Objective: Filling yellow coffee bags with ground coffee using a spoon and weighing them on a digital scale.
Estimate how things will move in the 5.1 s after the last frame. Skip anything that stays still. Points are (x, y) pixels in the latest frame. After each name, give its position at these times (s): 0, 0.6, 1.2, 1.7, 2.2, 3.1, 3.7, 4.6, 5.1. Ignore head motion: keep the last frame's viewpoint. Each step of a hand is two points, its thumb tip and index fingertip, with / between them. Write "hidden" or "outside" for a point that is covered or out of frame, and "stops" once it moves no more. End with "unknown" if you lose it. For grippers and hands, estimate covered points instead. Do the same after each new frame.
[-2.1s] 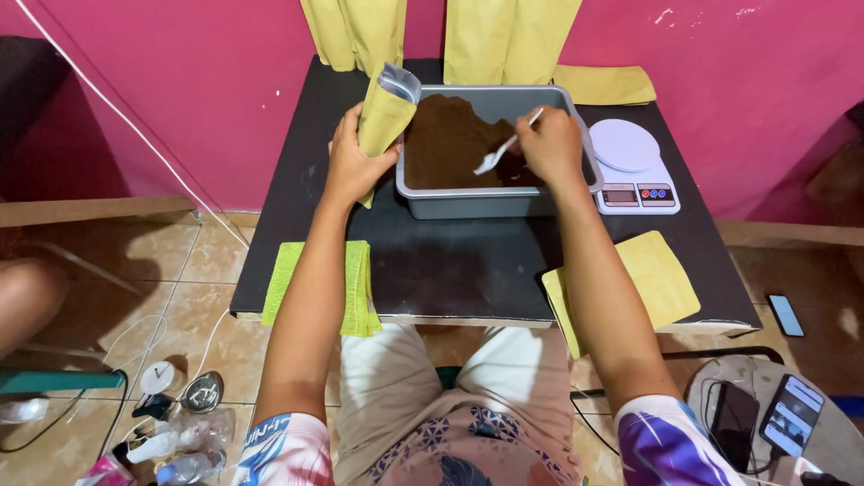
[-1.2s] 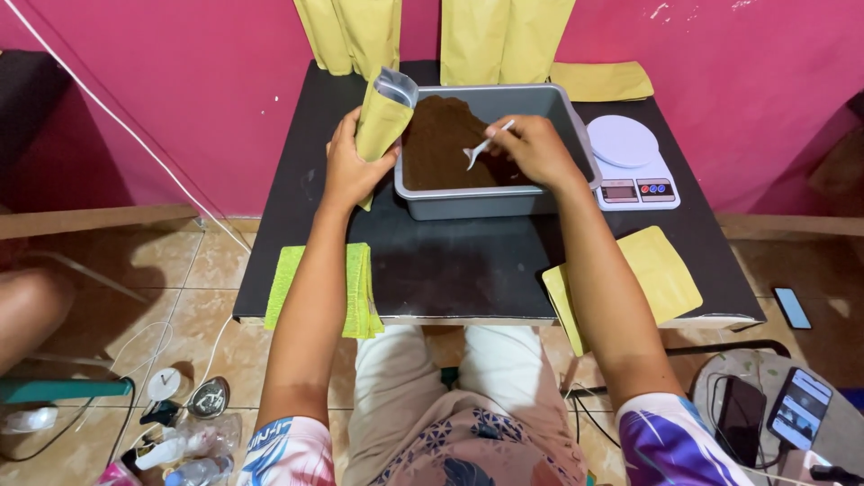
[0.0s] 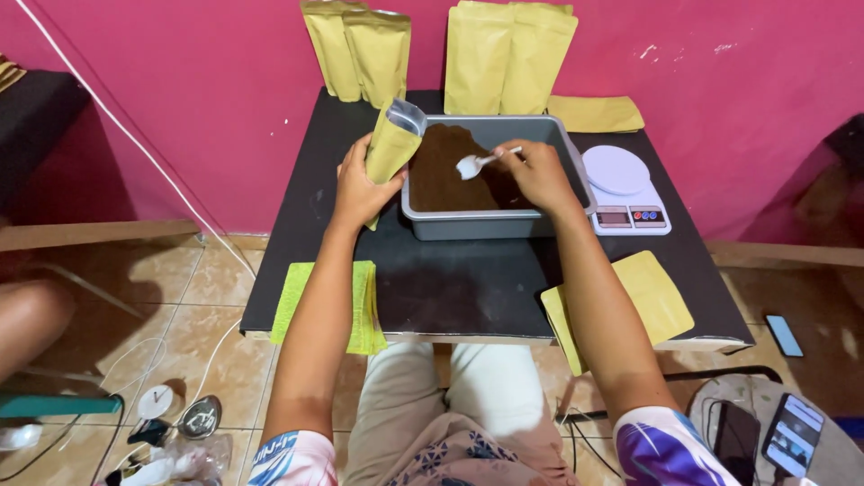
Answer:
white plastic spoon: (486, 161) (507, 155) (501, 165) (491, 178) (499, 157) (529, 156) (531, 152) (514, 151) (502, 168)
right hand: (500, 154)/(495, 154) (517, 143)/(514, 151) (517, 145)/(510, 154) (498, 166)/(495, 173) (514, 143)/(508, 151) (532, 150)/(533, 153) (537, 150)/(539, 148) (525, 149)/(521, 152) (511, 163)/(501, 166)

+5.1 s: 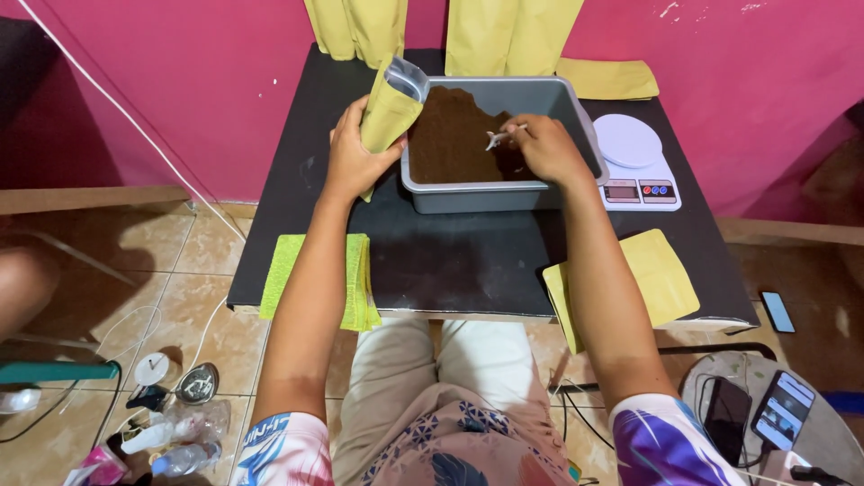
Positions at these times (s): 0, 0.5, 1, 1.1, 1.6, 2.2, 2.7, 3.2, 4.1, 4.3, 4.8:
open yellow foil-lined coffee bag: (390, 112) (389, 110) (390, 108) (390, 109) (392, 112) (391, 111) (392, 110) (390, 110) (391, 115) (401, 115) (404, 126)
white plastic spoon: (505, 134) (506, 127) (530, 126) (530, 123) (531, 124) (525, 129) (525, 117) (520, 121) (506, 133) (508, 131) (525, 97)
left hand: (404, 148)/(376, 97) (404, 147)/(377, 95) (402, 140)/(374, 93) (402, 139)/(374, 95) (404, 146)/(376, 95) (404, 146)/(377, 97) (406, 146)/(379, 95) (404, 146)/(377, 95) (415, 142)/(374, 77) (418, 144)/(392, 81) (430, 156)/(405, 92)
right hand: (514, 129)/(504, 132) (518, 128)/(509, 129) (540, 118)/(544, 130) (535, 122)/(538, 134) (546, 99)/(534, 116) (537, 111)/(528, 123) (531, 125)/(523, 117) (519, 142)/(519, 120) (512, 126)/(507, 134) (517, 119)/(511, 127) (550, 82)/(543, 84)

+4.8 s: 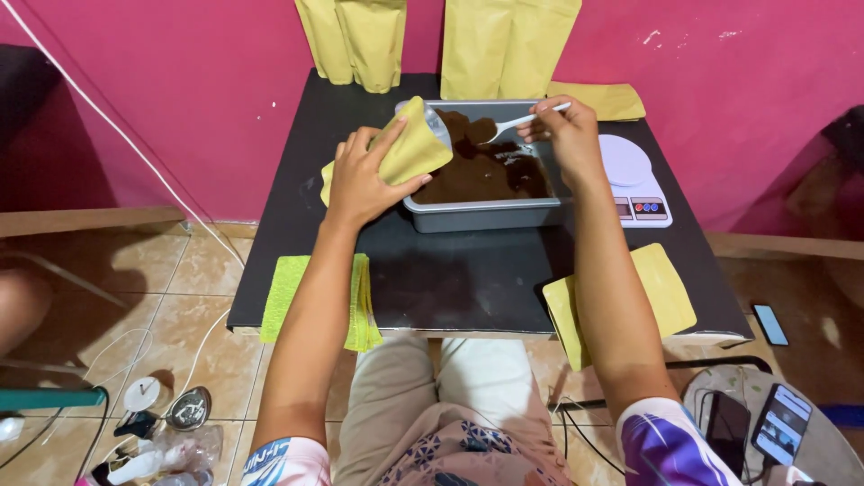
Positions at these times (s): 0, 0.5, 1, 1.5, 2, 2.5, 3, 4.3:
white plastic spoon: (518, 121) (510, 103) (476, 112) (497, 146) (513, 166) (510, 142) (512, 154) (496, 152)
right hand: (541, 108)/(535, 110) (538, 89)/(528, 89) (494, 105)/(490, 104) (504, 145)/(498, 144) (521, 151)/(515, 161) (521, 132)/(514, 134) (526, 130)/(521, 139) (506, 138)/(503, 141)

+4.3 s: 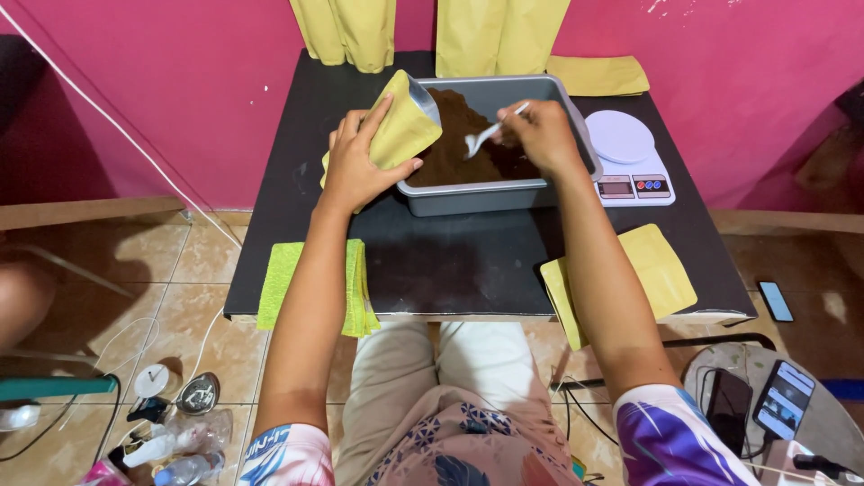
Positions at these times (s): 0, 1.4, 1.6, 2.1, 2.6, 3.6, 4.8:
white plastic spoon: (493, 130) (511, 137) (499, 121) (500, 143) (519, 140) (501, 139) (504, 137)
right hand: (503, 115)/(499, 118) (521, 117)/(522, 128) (506, 107)/(506, 112) (505, 127)/(502, 131) (524, 126)/(523, 129) (512, 130)/(506, 131) (516, 125)/(512, 127)

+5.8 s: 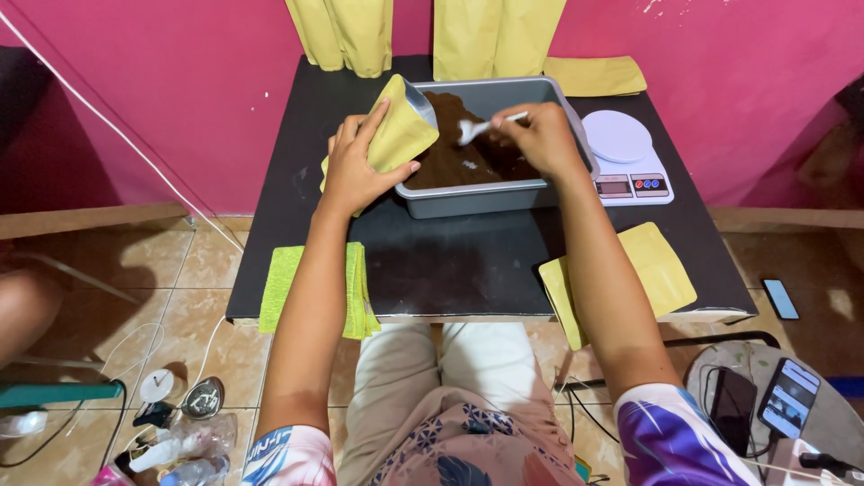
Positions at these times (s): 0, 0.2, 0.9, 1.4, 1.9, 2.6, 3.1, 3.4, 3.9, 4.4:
white plastic spoon: (490, 124) (499, 138) (498, 121) (494, 144) (483, 136) (492, 148) (492, 149) (491, 137) (492, 134) (499, 142)
right hand: (498, 126)/(492, 123) (508, 129)/(502, 130) (507, 117)/(502, 116) (502, 137)/(497, 137) (490, 135)/(482, 135) (496, 143)/(492, 146) (500, 134)/(496, 144) (498, 126)/(495, 133) (499, 122)/(495, 130) (504, 124)/(502, 135)

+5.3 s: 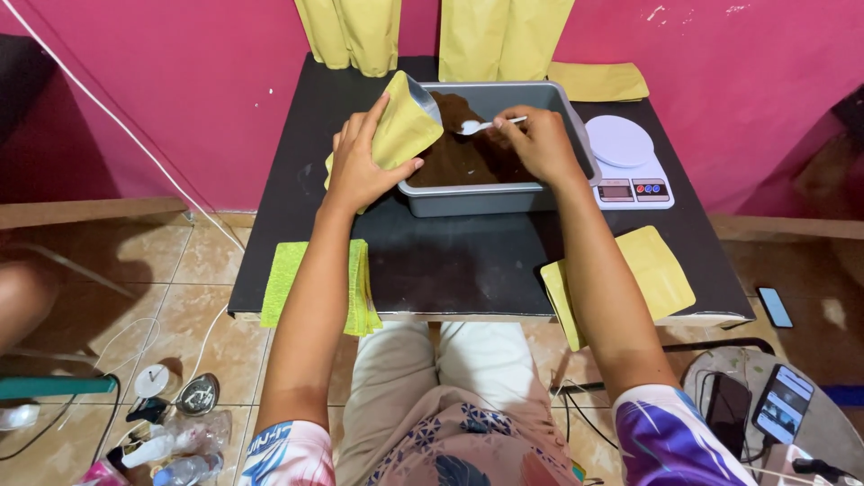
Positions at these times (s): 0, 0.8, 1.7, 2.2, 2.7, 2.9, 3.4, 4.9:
white plastic spoon: (490, 124) (495, 144) (484, 118) (492, 138) (497, 114) (496, 134) (502, 141) (518, 145)
right hand: (499, 124)/(496, 126) (503, 141)/(499, 143) (497, 122)/(490, 117) (502, 139)/(496, 137) (509, 116)/(503, 113) (503, 136)/(499, 135) (509, 137)/(507, 138) (532, 114)/(531, 132)

